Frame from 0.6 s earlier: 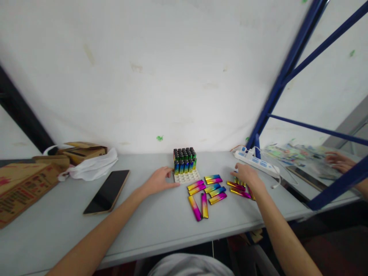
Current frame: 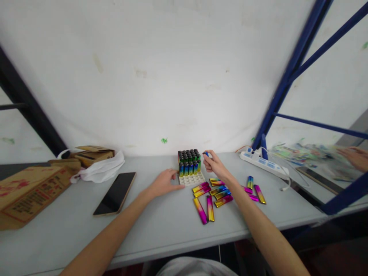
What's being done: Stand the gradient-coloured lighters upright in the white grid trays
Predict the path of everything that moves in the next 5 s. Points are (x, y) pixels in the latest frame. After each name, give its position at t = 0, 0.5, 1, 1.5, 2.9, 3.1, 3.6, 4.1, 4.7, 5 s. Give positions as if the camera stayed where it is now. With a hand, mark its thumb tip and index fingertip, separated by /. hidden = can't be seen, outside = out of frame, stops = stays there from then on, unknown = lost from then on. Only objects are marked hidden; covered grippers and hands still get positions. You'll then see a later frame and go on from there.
blue-gold gradient lighter: (207, 156) (207, 164) (207, 163) (203, 166) (200, 167) stops
blue-gold gradient lighter: (250, 182) (250, 182) (250, 182) (250, 182) (216, 160) (206, 163) (204, 166) (204, 167) (205, 165) (197, 169)
right hand: (204, 155)/(204, 156) (202, 162)/(205, 169) (202, 161)/(205, 167) (200, 166)/(203, 170) (218, 154)/(216, 157) (204, 156)/(201, 159) (203, 158)/(205, 170) (203, 160)/(203, 171) (204, 157)/(201, 168) (192, 169)/(194, 172)

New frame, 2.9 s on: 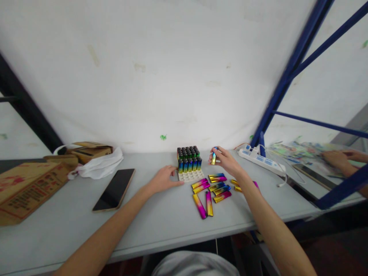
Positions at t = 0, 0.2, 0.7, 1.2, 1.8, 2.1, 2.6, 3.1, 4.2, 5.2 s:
blue-gold gradient lighter: (214, 156) (204, 159) (203, 163) (202, 164) (203, 162) (196, 165) (182, 168) stops
blue-gold gradient lighter: (216, 176) (216, 176) (216, 176) (216, 176) (216, 176) (216, 176) (216, 176) (216, 176) (199, 161) (193, 164)
right hand: (216, 151)/(214, 154) (203, 153)/(199, 156) (202, 155)/(203, 167) (202, 157)/(201, 167) (203, 154)/(199, 165) (191, 166)/(192, 168) (182, 170)/(184, 172) (211, 167)/(210, 169) (193, 158)/(196, 163) (189, 164)/(191, 168)

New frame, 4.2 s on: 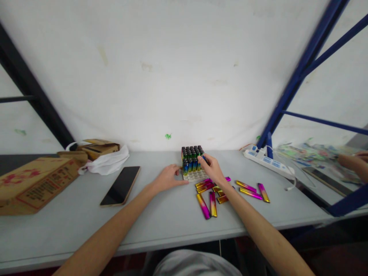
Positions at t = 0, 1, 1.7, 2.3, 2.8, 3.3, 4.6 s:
blue-gold gradient lighter: (204, 160) (197, 164) (191, 167) stops
blue-gold gradient lighter: (221, 186) (221, 186) (221, 186) (221, 186) (219, 186) (219, 164) (203, 165)
right hand: (198, 157)/(200, 163) (194, 164)/(195, 167) (191, 167)/(196, 166) (211, 164)/(210, 166) (225, 185)/(221, 183) (221, 156)/(217, 157) (200, 163)/(204, 169)

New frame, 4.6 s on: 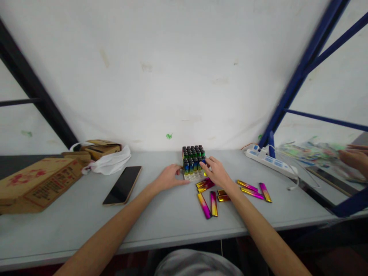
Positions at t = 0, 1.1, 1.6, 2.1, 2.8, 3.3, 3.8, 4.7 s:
blue-gold gradient lighter: (204, 165) (195, 166) (195, 166) hidden hidden hidden hidden hidden
blue-gold gradient lighter: (224, 192) (224, 192) (221, 166) (214, 156) (211, 164) (208, 162) (202, 164) (201, 165)
right hand: (201, 163)/(205, 169) (229, 185)/(227, 183) (225, 163)/(222, 164) (210, 154)/(208, 156) (204, 161)/(206, 168) (203, 162)/(207, 169) (200, 166)/(203, 165) (236, 196)/(229, 182)

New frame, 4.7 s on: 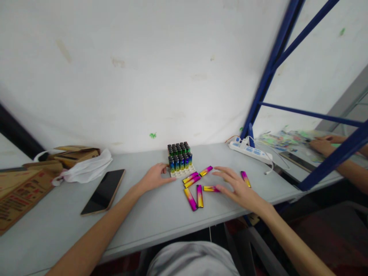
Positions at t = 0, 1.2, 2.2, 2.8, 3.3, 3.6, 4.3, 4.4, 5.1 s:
pink-gold gradient lighter: (190, 177) (197, 171) (199, 155) (188, 160) (186, 163) (187, 159) (189, 163) (188, 162) (184, 162)
pink-gold gradient lighter: (190, 199) (204, 185) (201, 180) stops
pink-gold gradient lighter: (212, 189) (228, 179) hidden (223, 175) stops
right hand: (219, 186)/(212, 174) (202, 189)/(196, 177) (197, 155)/(196, 155) (188, 153)/(189, 152) (184, 155)/(183, 155) (185, 154)/(184, 155) (184, 160)/(188, 167) (183, 159)/(187, 167) (180, 162)/(183, 167)

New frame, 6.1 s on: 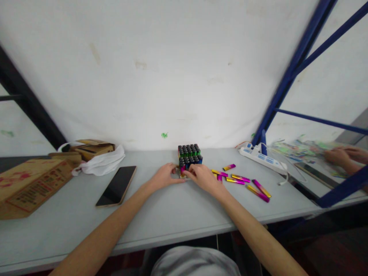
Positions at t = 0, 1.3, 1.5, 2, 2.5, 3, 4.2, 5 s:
pink-gold gradient lighter: (220, 173) (203, 157) (203, 160) (203, 161) (195, 173) (185, 172) stops
pink-gold gradient lighter: hidden hidden hidden hidden hidden hidden (216, 166) (209, 160)
right hand: (186, 172)/(190, 174) (202, 152)/(200, 155) (199, 155)/(201, 164) (199, 159)/(200, 166) (194, 163)/(197, 172) (187, 172)/(189, 174) (214, 168)/(212, 168) (203, 157)/(206, 166)

